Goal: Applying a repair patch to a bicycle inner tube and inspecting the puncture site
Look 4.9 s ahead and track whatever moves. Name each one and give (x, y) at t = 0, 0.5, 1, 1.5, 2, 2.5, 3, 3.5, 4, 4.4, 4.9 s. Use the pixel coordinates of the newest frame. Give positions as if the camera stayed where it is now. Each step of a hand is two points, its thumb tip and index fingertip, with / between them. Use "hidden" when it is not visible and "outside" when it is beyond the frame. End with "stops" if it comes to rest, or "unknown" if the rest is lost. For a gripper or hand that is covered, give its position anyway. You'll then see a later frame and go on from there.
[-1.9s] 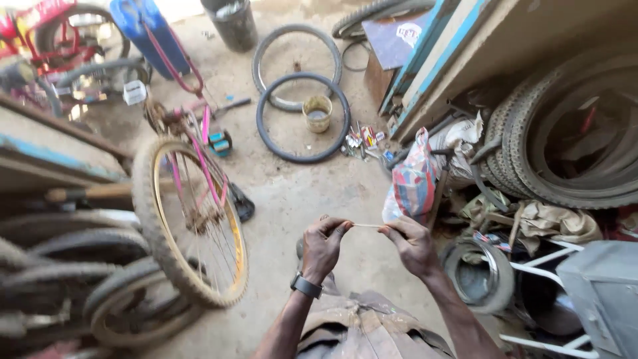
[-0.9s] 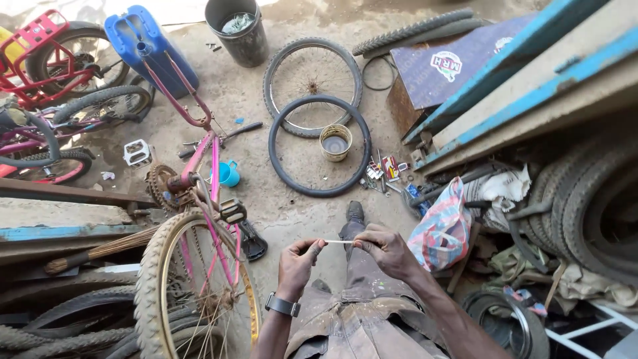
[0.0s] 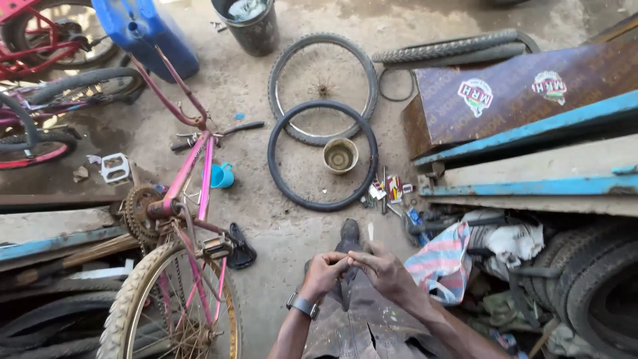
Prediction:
black bicycle inner tube: (321, 206) (321, 206) (321, 206) (321, 206) (298, 193) (297, 175) (331, 192) (332, 208) (324, 201) (322, 202) (321, 206)
thin clear plastic strip: (350, 257) (326, 256) (302, 216) (306, 213) (318, 230) (331, 221) (356, 214) (341, 211) (328, 218) (323, 221) (323, 221)
left hand: (349, 260)/(352, 262) (290, 261)/(293, 262) (305, 233)/(307, 234) (309, 212)/(303, 216) (309, 191)/(302, 197) (311, 186)/(305, 176) (329, 214)/(326, 203) (330, 221)/(328, 220) (322, 214)/(325, 215) (320, 214)/(322, 217) (324, 225)/(321, 220)
right hand: (360, 263)/(350, 251) (333, 260)/(332, 256) (309, 217)/(307, 216) (311, 213)/(311, 211) (325, 231)/(324, 229) (336, 223)/(334, 222) (360, 217)/(359, 214) (342, 212)/(343, 210) (333, 220)/(332, 217) (328, 221)/(327, 218) (327, 224)/(324, 222)

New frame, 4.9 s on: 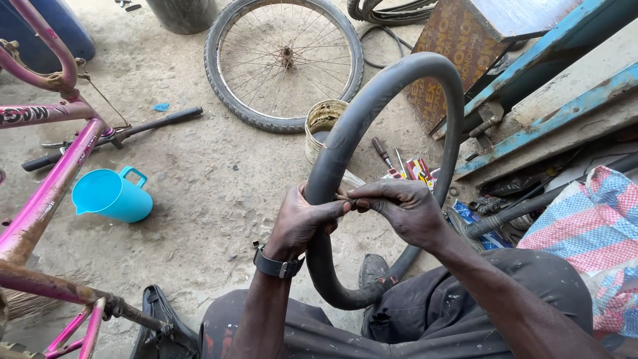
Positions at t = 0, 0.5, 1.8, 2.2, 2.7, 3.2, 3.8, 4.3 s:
black bicycle inner tube: (332, 160) (318, 160) (318, 159) (323, 156) (319, 154) (328, 162) (318, 162) (319, 162)
thin clear plastic strip: (348, 197) (344, 200) (347, 199) (336, 208) (336, 203) (350, 192) (341, 196) (338, 204)
left hand: (352, 206)/(339, 199) (337, 200)/(328, 192) (333, 198)/(323, 191) (334, 198)/(324, 191) (329, 196)/(320, 189) (337, 202)/(329, 193) stops
right hand: (359, 201)/(351, 196) (346, 207)/(340, 203) (351, 205)/(351, 181) (343, 212)/(340, 205) (338, 215)/(335, 208) (353, 187)/(347, 181) (342, 206)/(340, 195) (338, 208)/(335, 210)

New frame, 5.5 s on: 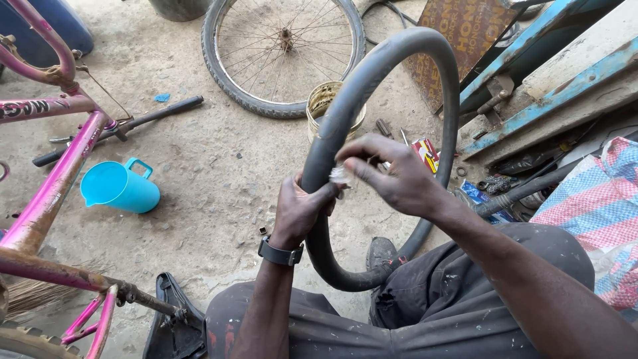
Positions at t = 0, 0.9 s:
right hand: (351, 163)/(344, 161) (333, 185)/(334, 189)

